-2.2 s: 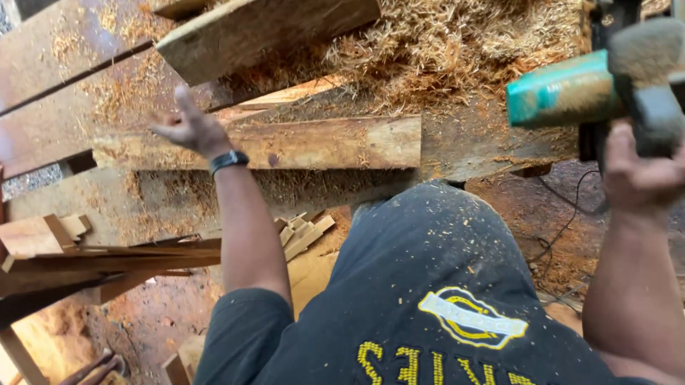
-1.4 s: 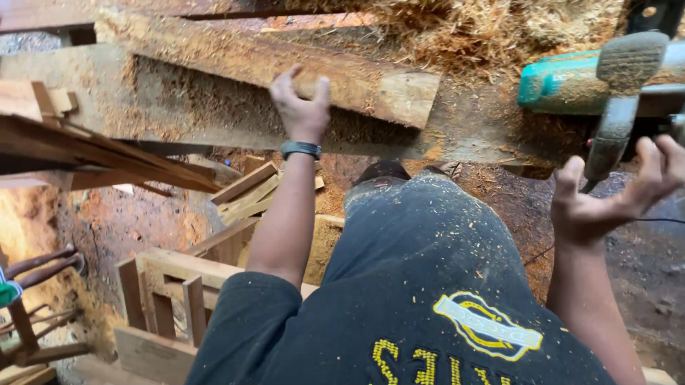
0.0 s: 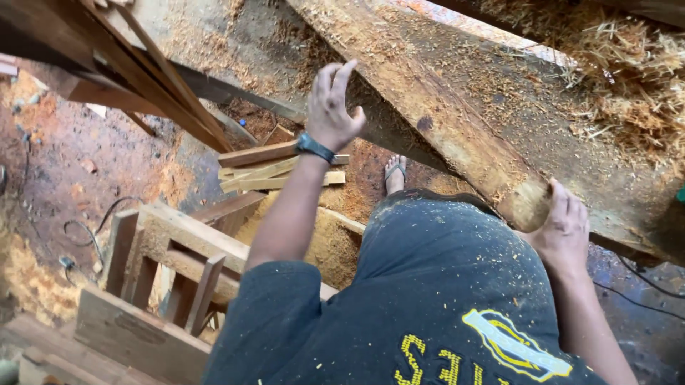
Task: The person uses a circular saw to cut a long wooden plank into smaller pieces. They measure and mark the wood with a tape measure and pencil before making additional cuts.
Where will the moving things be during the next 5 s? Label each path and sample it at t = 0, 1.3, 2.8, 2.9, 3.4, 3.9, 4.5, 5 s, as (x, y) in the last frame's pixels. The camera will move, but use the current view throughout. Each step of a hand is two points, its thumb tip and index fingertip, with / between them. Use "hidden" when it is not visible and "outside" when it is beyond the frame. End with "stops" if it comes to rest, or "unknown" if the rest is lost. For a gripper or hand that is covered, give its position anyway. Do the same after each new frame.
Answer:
teal and grey circular saw: (681, 196) (681, 196) (681, 196) (672, 213) (630, 290) (430, 233) (406, 221) (409, 216)
long rough wooden plank: (412, 91) (475, 122) (549, 123) (549, 121) (505, 142) (468, 150) (443, 149) (425, 145)
left hand: (358, 107)/(353, 61) (390, 142)/(395, 92) (350, 181)/(319, 129) (348, 186)/(329, 124) (323, 183)/(314, 136) (323, 187)/(313, 142) (327, 188)/(314, 141) (324, 183)/(314, 140)
right hand: (513, 232)/(554, 180) (675, 171)/outside unknown

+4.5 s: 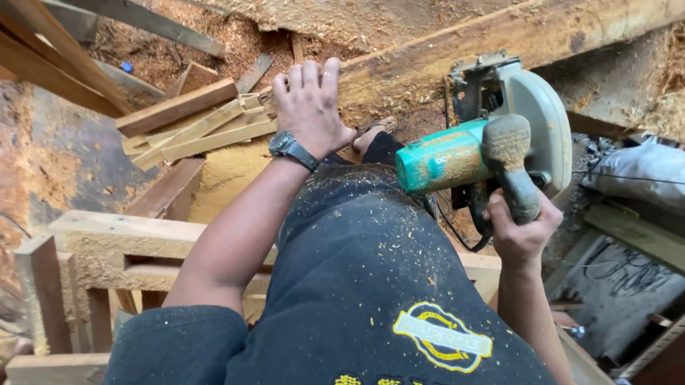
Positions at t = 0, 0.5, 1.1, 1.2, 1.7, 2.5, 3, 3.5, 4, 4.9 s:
teal and grey circular saw: (498, 144) (493, 138) (493, 131) (492, 131) (492, 127) (493, 114) (492, 105) (493, 98) (494, 91) (491, 81)
long rough wooden plank: (524, 45) (502, 42) (499, 40) (497, 39) (494, 37) (489, 37) (484, 37) (480, 42) (474, 40) (473, 30)
right hand: (496, 190)/(493, 199) (493, 193)/(491, 205) (491, 187)/(489, 200) (491, 187)/(488, 199) (491, 181)/(487, 191) (491, 172)/(489, 177) (491, 165)/(489, 170) (493, 159)/(490, 166) (494, 154)/(493, 163) (496, 146)/(496, 155)

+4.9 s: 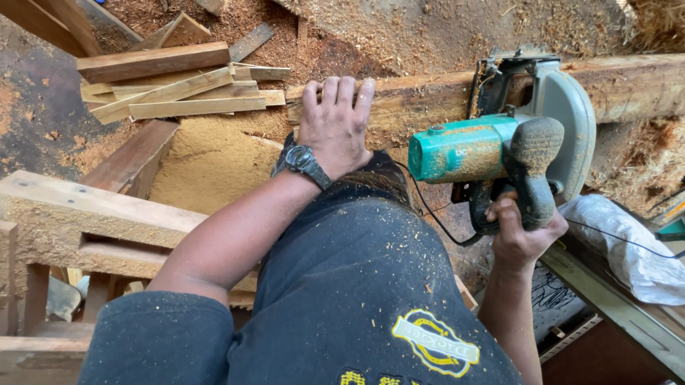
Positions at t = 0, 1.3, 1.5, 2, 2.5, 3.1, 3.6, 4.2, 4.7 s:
teal and grey circular saw: (517, 141) (519, 122) (522, 118) (517, 143) (501, 213) (524, 267) (523, 258) (522, 240) (519, 215)
long rough wooden plank: (519, 94) (527, 69) (526, 72) (530, 92) (536, 106) (546, 127) (503, 108) (494, 109) (474, 88)
left hand: (366, 146)/(366, 80) (352, 140)/(366, 83) (352, 139)/(367, 86) (356, 142)/(367, 86) (356, 142)/(367, 84) (342, 190)/(361, 112) (312, 140)/(334, 102) (300, 174)/(302, 114) (282, 113)/(270, 83)
right hand: (506, 201)/(505, 211) (503, 184)/(519, 188) (502, 178)/(504, 181) (498, 197)/(495, 210) (487, 257)/(485, 258) (513, 291)/(508, 288) (516, 283)/(509, 280) (515, 267)/(508, 265) (504, 259)/(501, 254)

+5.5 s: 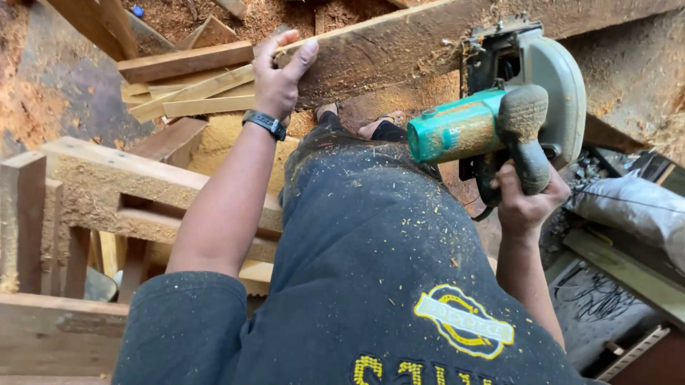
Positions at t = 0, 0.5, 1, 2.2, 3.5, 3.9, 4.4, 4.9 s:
teal and grey circular saw: (512, 112) (510, 107) (507, 103) (509, 84) (513, 60) (514, 58) (515, 53) (513, 49)
long rough wooden plank: (487, 27) (492, 16) (484, 18) (482, 23) (476, 19) stops
right hand: (506, 162)/(502, 176) (505, 161)/(499, 173) (503, 160)/(495, 171) (504, 144)/(497, 160) (506, 125)/(506, 143) (506, 123)/(508, 139) (508, 120)/(507, 135) (507, 117)/(503, 131)

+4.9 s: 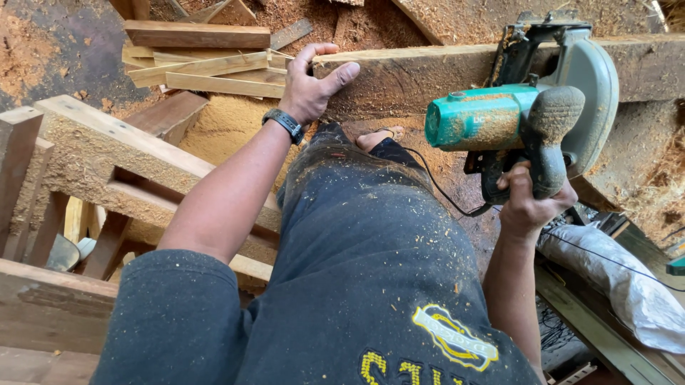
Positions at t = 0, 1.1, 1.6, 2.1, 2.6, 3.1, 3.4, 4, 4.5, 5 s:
teal and grey circular saw: (537, 109) (533, 106) (523, 128) (522, 138) (516, 195) (552, 225) (559, 218) (541, 201) (572, 244) (649, 259)
long rough wooden plank: (514, 73) (539, 65) (534, 65) (536, 68) (551, 75) (539, 85) (518, 88) (539, 87) (572, 42) (645, 17)
left hand: (352, 68)/(337, 52) (353, 67)/(335, 48) (352, 63)/(334, 44) (350, 65)/(332, 45) (350, 56)/(335, 42) (353, 90)/(340, 82) (346, 84)/(333, 73) (353, 96)/(337, 78) outside outside
right hand: (518, 169)/(512, 182) (510, 167)/(506, 178) (503, 182)/(501, 192) (502, 190)/(502, 198) (504, 238)/(504, 241) (537, 260)/(534, 254) (544, 262)/(543, 255) (533, 246)/(532, 240) (577, 266)/(571, 267) (646, 280)/(638, 283)

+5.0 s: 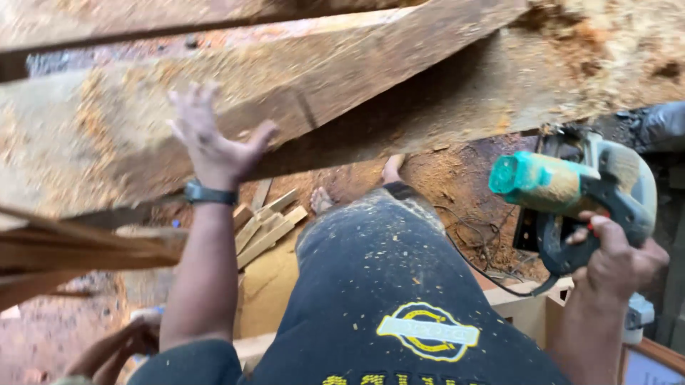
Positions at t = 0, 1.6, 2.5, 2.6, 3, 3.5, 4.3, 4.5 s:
long rough wooden plank: (337, 91) (355, 83) (341, 106) (340, 104) (425, 75) (397, 53) (383, 57) (379, 54)
short sawn wooden block: hidden hidden hidden hidden (184, 83) (134, 40) (113, 106) (78, 63)
left hand: (269, 124)/(217, 87) (285, 168)/(241, 93) (221, 178)/(225, 139) (206, 171)/(218, 126) (180, 92)/(217, 63) (156, 61)/(167, 16) (126, 144)/(39, 102) (111, 110)/(32, 58)
right hand: (595, 216)/(592, 223) (510, 53)/outside (438, 79)/(460, 33) (457, 87)/(459, 29) (442, 85)/(459, 32) (446, 82)/(453, 13) (436, 86)/(439, 14) (436, 88)/(439, 14)

